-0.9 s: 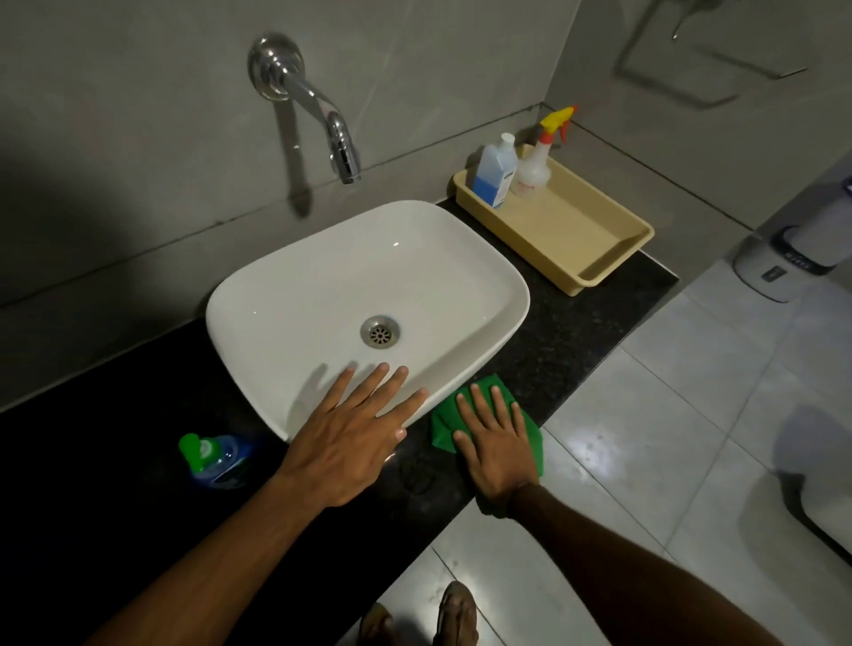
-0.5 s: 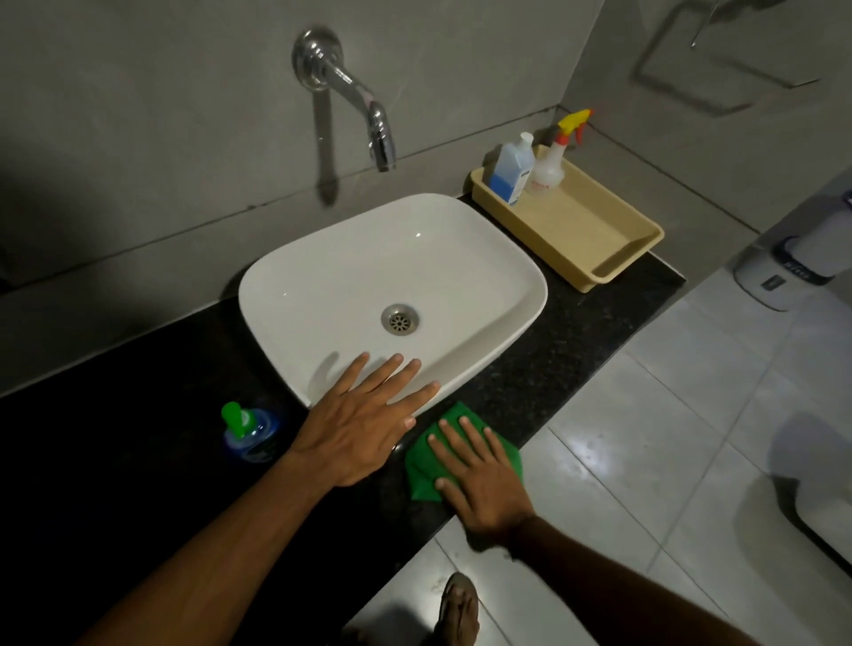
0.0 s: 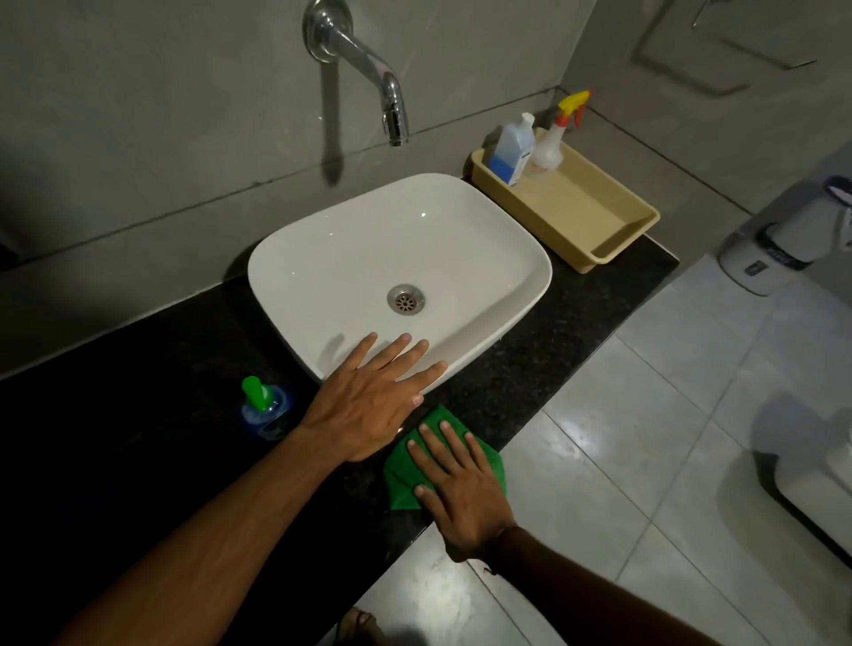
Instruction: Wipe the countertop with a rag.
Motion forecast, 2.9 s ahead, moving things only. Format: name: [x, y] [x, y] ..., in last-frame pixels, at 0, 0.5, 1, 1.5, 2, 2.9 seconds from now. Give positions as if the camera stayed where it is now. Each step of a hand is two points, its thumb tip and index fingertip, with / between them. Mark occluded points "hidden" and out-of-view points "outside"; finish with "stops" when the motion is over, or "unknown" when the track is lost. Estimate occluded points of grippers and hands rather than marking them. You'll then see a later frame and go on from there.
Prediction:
green rag: [441, 459] [425, 477] [468, 416] [515, 384] [544, 357] [635, 174]
left hand: [413, 391]/[438, 358] [411, 392]/[437, 360] [423, 386]/[447, 352] [479, 369]/[492, 328] [514, 344]/[524, 305] [603, 216]/[585, 192]
right hand: [420, 482]/[415, 439] [399, 503]/[390, 457] [438, 427]/[437, 390] [478, 378]/[482, 347] [513, 358]/[515, 327] [642, 188]/[643, 157]

